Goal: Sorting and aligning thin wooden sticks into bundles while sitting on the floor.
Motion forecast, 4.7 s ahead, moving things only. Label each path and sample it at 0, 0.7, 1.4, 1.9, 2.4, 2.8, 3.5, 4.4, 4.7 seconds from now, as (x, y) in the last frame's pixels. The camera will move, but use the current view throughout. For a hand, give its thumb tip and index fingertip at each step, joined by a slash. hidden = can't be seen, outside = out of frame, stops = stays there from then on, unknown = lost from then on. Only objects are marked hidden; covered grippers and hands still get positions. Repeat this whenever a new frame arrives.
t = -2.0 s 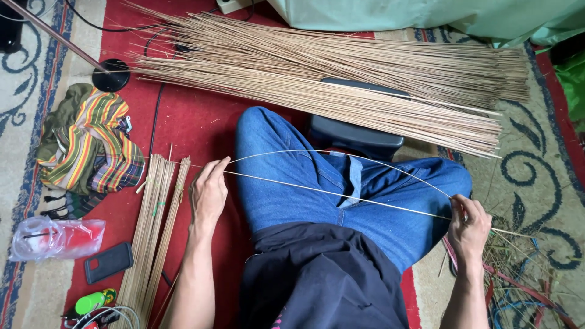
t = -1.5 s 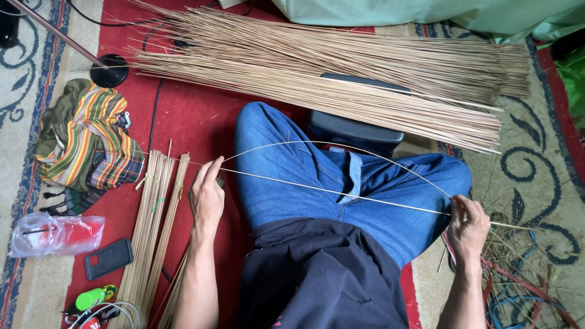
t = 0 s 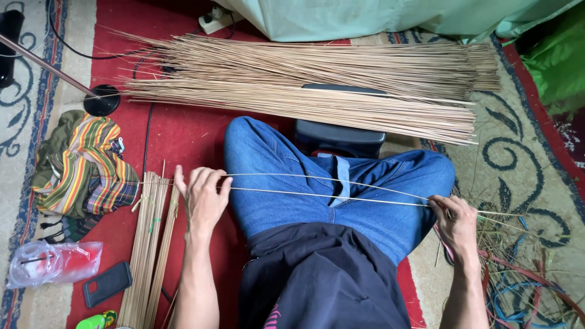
thin wooden stick: (324, 178) (314, 193) (321, 195) (318, 197) (310, 197) (306, 197) (307, 193) (306, 199) (312, 198)
left hand: (231, 178)/(225, 173) (289, 197)/(289, 194) (303, 194)/(304, 190) (288, 194)/(292, 191) (277, 196)/(279, 189) (267, 195)/(269, 189) (263, 191)/(269, 188) (290, 197)/(288, 193) (294, 197)/(292, 195)
right hand: (429, 203)/(428, 200) (363, 206)/(360, 203) (364, 200)/(365, 199) (351, 200)/(354, 199) (352, 201)/(353, 199) (359, 200)/(362, 200) (353, 197)/(353, 196) (346, 203)/(350, 198) (346, 198)/(351, 193)

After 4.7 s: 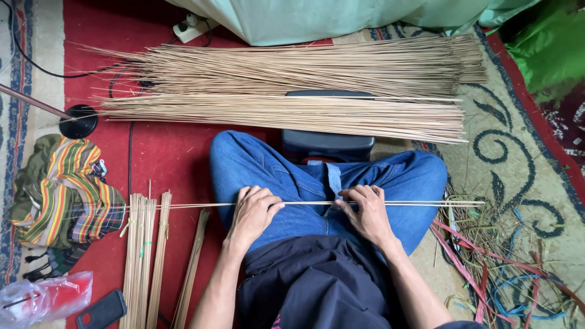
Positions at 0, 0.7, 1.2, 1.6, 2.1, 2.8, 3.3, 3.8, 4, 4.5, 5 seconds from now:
thin wooden stick: (302, 203) (285, 202) stops
thin wooden stick: (297, 203) (283, 198) stops
thin wooden stick: hidden hidden hidden hidden (295, 129) (294, 128) (291, 129) (284, 145) (302, 183) (310, 194) (319, 197)
left hand: (283, 205)/(280, 202) (292, 144)/(298, 130) (290, 142)/(298, 128) (292, 140)/(294, 130) (287, 133)/(286, 129) (290, 131)/(287, 124) (290, 133)/(285, 128) (272, 145)/(272, 143) (289, 182)/(298, 178) (254, 196)/(264, 191) (292, 199)/(303, 194)
right hand: (335, 202)/(340, 197) (350, 150)/(351, 139) (354, 135)/(353, 133) (353, 136)/(355, 135) (358, 134)/(361, 133) (355, 140)/(357, 140) (353, 145)/(352, 140) (377, 155)/(381, 148) (341, 193)/(342, 190) (354, 203)/(355, 201) (339, 200)/(337, 199)

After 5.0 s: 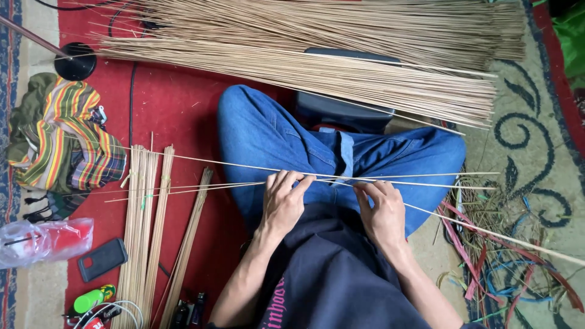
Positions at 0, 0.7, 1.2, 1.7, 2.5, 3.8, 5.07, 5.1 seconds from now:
thin wooden stick: (334, 183) (329, 200) (326, 202) (324, 199) (316, 192) (320, 196) (323, 201) (323, 202)
left hand: (304, 183)/(316, 178) (288, 198)/(294, 195) (265, 197)/(272, 194) (275, 202)/(280, 197) (253, 194)/(258, 196) (251, 204)/(254, 201) (263, 205)/(267, 206) (263, 205)/(266, 206)
right hand: (355, 188)/(353, 186) (360, 209)/(361, 208) (371, 215)/(370, 213) (364, 209)/(362, 206) (386, 210)/(380, 207) (391, 214)/(386, 215) (388, 210)/(381, 211) (387, 210)/(380, 211)

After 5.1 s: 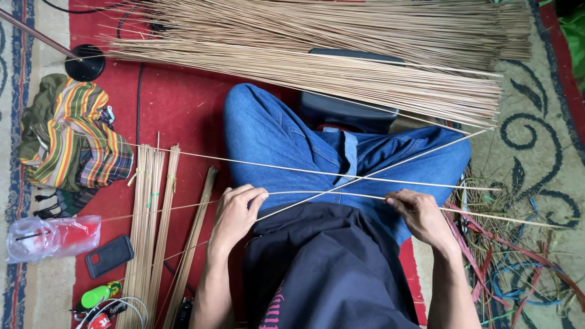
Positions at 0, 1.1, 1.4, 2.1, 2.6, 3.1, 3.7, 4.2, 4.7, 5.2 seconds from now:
thin wooden stick: (306, 200) (306, 200) (316, 192) (324, 183) (330, 171) (318, 180) (310, 183) stops
thin wooden stick: (302, 171) (302, 171) (302, 171) (308, 172) (323, 173) (312, 181) (305, 182) stops
thin wooden stick: (324, 192) (320, 199) (313, 197) (320, 190) (330, 177) (321, 183) (315, 184) stops
thin wooden stick: (320, 94) (320, 94) (320, 94) (320, 94) (320, 94) (320, 94) (324, 92) (316, 105) (337, 141) (350, 195)
left hand: (265, 194)/(269, 195) (290, 206)/(291, 206) (285, 215)/(283, 204) (289, 198)/(284, 196) (304, 173)/(300, 171) (297, 184)/(294, 177) (314, 131)/(312, 115) (312, 118)/(310, 98) (313, 130)/(316, 127) (317, 186)/(320, 184)
right hand: (389, 200)/(382, 201) (355, 202)/(356, 193) (351, 188)/(349, 178) (358, 184)/(357, 181) (371, 184)/(371, 181) (355, 192)/(354, 184) (370, 126)/(376, 116) (374, 123)/(379, 122) (432, 179)/(433, 174) (439, 219)/(436, 210)

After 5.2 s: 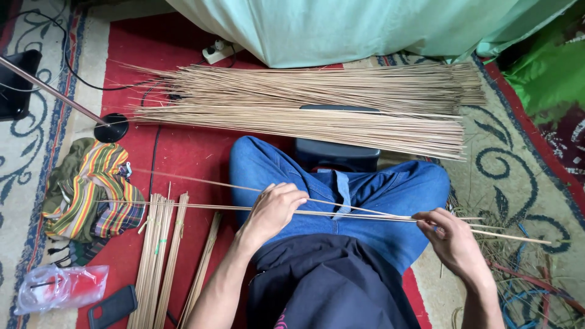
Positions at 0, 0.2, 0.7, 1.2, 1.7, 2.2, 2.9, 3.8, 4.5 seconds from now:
thin wooden stick: (329, 203) (322, 215) (311, 213) (317, 210) (323, 209) (324, 198) (322, 193) (323, 217) (321, 217)
left hand: (302, 200)/(305, 200) (296, 214)/(301, 212) (284, 216)/(290, 212) (259, 216)/(267, 211) (262, 218)/(273, 212) (256, 216)/(268, 207) (262, 216)/(265, 206) (260, 213)/(262, 213) (273, 220)/(276, 218)
right hand: (417, 226)/(413, 219) (392, 228)/(386, 222) (376, 224)/(370, 218) (378, 220)/(377, 216) (385, 222)/(381, 217) (392, 214)/(389, 209) (385, 216)/(383, 212) (370, 227)/(366, 224) (366, 224)/(362, 222)

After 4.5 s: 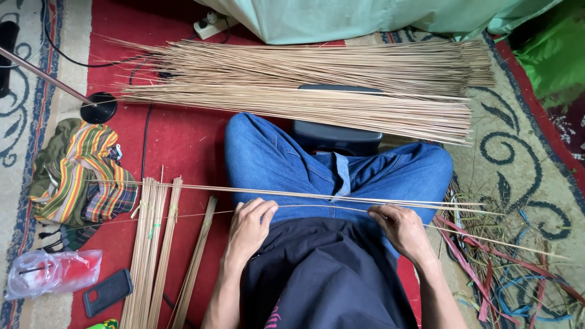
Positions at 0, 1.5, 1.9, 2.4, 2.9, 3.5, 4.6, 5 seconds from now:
thin wooden stick: (297, 195) (297, 195) (297, 195) (297, 195) (297, 195) (297, 195) (320, 199) (313, 198)
thin wooden stick: (292, 194) (292, 194) (292, 194) (292, 194) (292, 194) (292, 194) (318, 199) (309, 197)
thin wooden stick: (302, 196) (302, 196) (302, 196) (302, 196) (302, 196) (302, 196) (323, 200) (318, 199)
thin wooden stick: (324, 206) (314, 211) (313, 216) (312, 211) (314, 206) (315, 204) (320, 200) (320, 194)
left hand: (276, 208)/(278, 207) (291, 215)/(291, 213) (311, 217)/(311, 215) (310, 212)/(312, 211) (315, 206)/(317, 206) (317, 204)/(318, 205) (312, 201)/(314, 201) (299, 194)/(299, 193)
right hand: (371, 214)/(366, 212) (374, 216)/(370, 213) (367, 221)/(363, 220) (367, 218)/(360, 215) (372, 215)/(364, 213) (373, 214)/(366, 213) (369, 206)/(364, 206) (372, 201)/(372, 200)

